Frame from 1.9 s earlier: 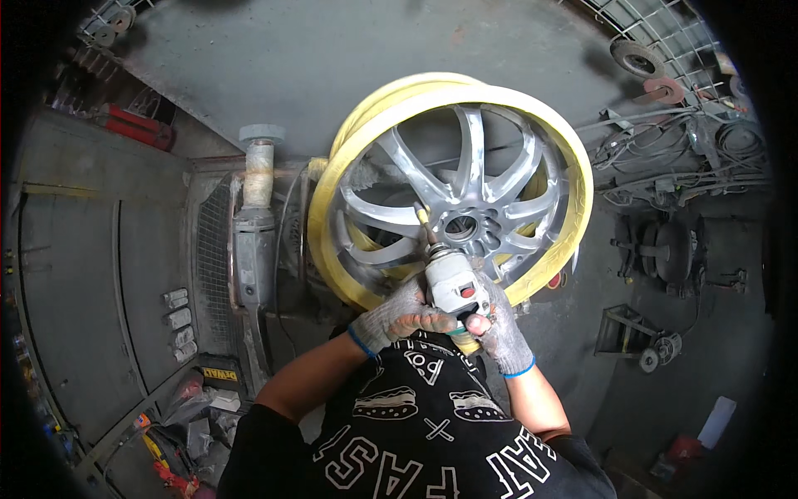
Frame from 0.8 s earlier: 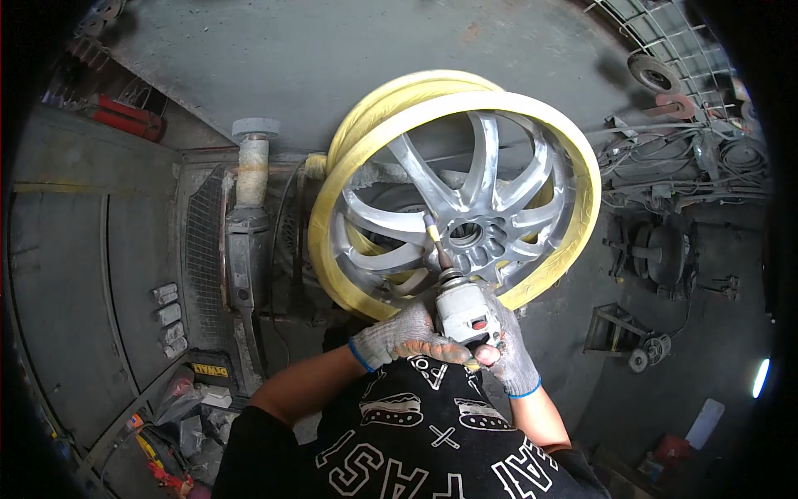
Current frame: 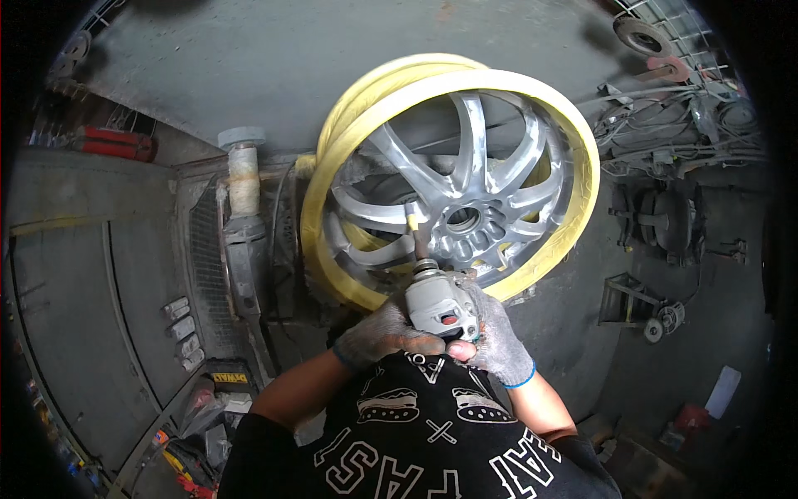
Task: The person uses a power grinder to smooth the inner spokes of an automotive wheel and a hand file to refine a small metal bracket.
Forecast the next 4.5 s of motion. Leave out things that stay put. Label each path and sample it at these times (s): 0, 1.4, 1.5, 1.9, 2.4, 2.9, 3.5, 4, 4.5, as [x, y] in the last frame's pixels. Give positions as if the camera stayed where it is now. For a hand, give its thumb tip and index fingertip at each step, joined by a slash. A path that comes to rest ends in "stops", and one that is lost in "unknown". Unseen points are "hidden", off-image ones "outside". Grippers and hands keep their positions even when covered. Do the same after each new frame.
grey and green angle grinder with sanding tip: [438, 303] [391, 309] [384, 307] [414, 310] [436, 306] [449, 302] [466, 295] [447, 301] [438, 306]
left hand: [442, 352]/[459, 282] [390, 352]/[411, 289] [383, 347]/[405, 288] [410, 352]/[427, 294] [435, 346]/[449, 284] [456, 341]/[458, 278] [477, 329]/[478, 277] [459, 329]/[459, 296] [453, 334]/[450, 281]
right hand: [446, 351]/[443, 280] [388, 360]/[403, 284] [382, 360]/[395, 281] [409, 364]/[422, 287] [436, 358]/[445, 280] [456, 352]/[451, 283] [486, 341]/[462, 277] [460, 339]/[447, 281] [452, 346]/[442, 284]

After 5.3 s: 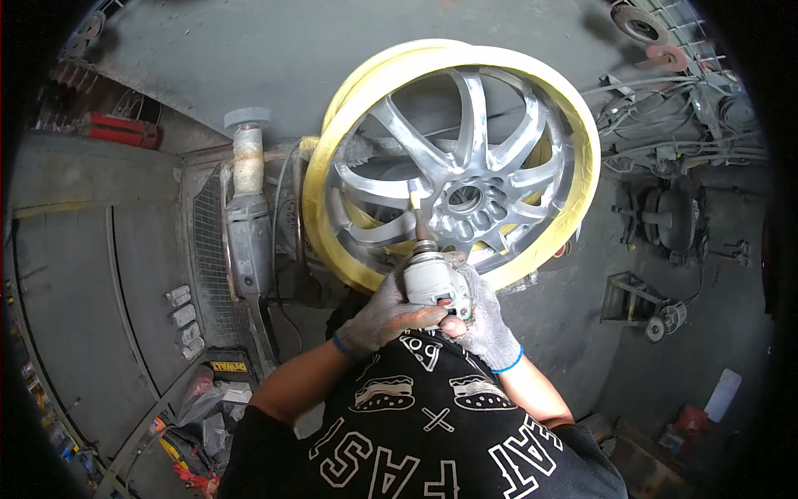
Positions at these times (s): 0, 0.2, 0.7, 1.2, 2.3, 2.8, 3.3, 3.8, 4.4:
grey and green angle grinder with sanding tip: [435, 284] [414, 284] [407, 286] [405, 287] [398, 294] [401, 296] [390, 296] [385, 297] [379, 297]
left hand: [442, 312]/[445, 262] [422, 310]/[426, 259] [414, 312]/[419, 268] [410, 317]/[417, 267] [404, 325]/[412, 265] [409, 324]/[428, 277] [370, 283]/[406, 263] [361, 284]/[404, 264] [347, 283]/[396, 264]
right hand: [440, 327]/[440, 264] [415, 330]/[422, 259] [402, 334]/[416, 266] [399, 336]/[414, 263] [400, 359]/[413, 269] [404, 344]/[417, 276] [405, 332]/[416, 282] [402, 337]/[412, 278] [405, 330]/[409, 277]

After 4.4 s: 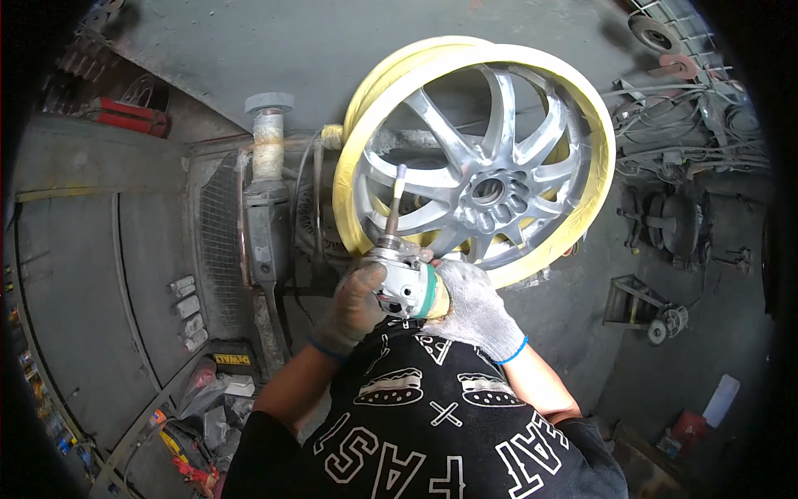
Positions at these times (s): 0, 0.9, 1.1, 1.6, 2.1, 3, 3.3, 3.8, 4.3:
left hand: [377, 268]/[422, 252] [374, 267]/[420, 248] [364, 257]/[407, 241] [362, 261]/[409, 247] [369, 265]/[416, 249] [386, 274]/[431, 253] [381, 273]/[427, 249] stops

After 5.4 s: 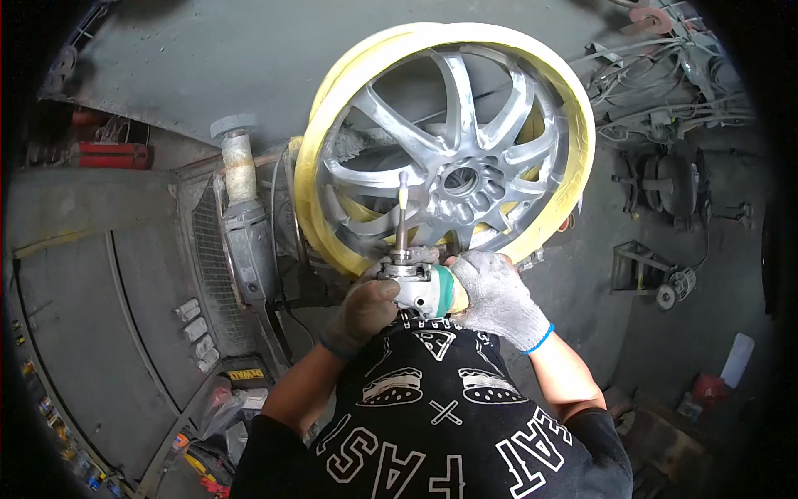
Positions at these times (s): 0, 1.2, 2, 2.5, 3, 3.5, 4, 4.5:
grey and green angle grinder with sanding tip: [419, 288] [401, 291] [381, 275] [360, 256] [364, 249] [359, 251] [359, 261] [351, 256]
left hand: [398, 286]/[435, 249] [369, 285]/[409, 259] [384, 315]/[390, 261] [364, 286]/[375, 238] [373, 275]/[376, 233] [367, 280]/[372, 234] [369, 289]/[374, 245] [352, 287]/[362, 236]
right hand: [456, 313]/[450, 262] [440, 324]/[433, 265] [414, 329]/[407, 264] [380, 313]/[382, 240] [383, 302]/[379, 233] [378, 303]/[377, 237] [377, 315]/[381, 249] [366, 311]/[374, 242]

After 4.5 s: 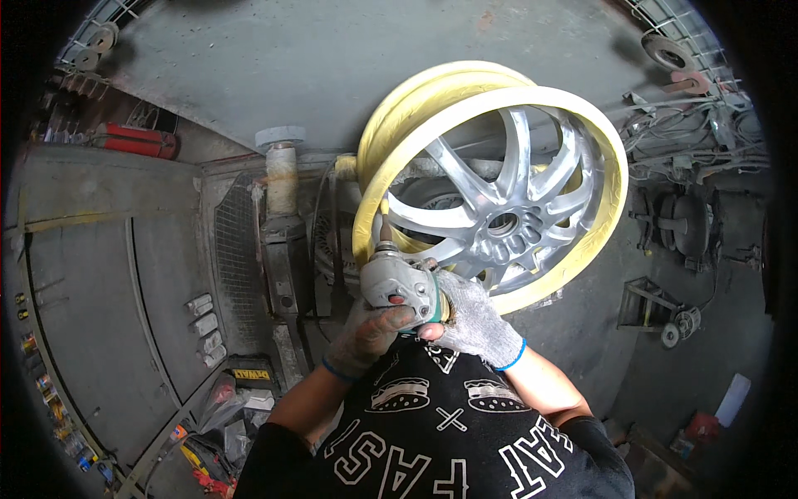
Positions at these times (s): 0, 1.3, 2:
grey and green angle grinder with sanding tip: [399, 287] [414, 295] [408, 289]
left hand: [400, 318]/[408, 267] [423, 325]/[426, 280] [417, 316]/[420, 275]
right hand: [411, 341]/[419, 274] [426, 350]/[434, 284] [421, 344]/[428, 282]

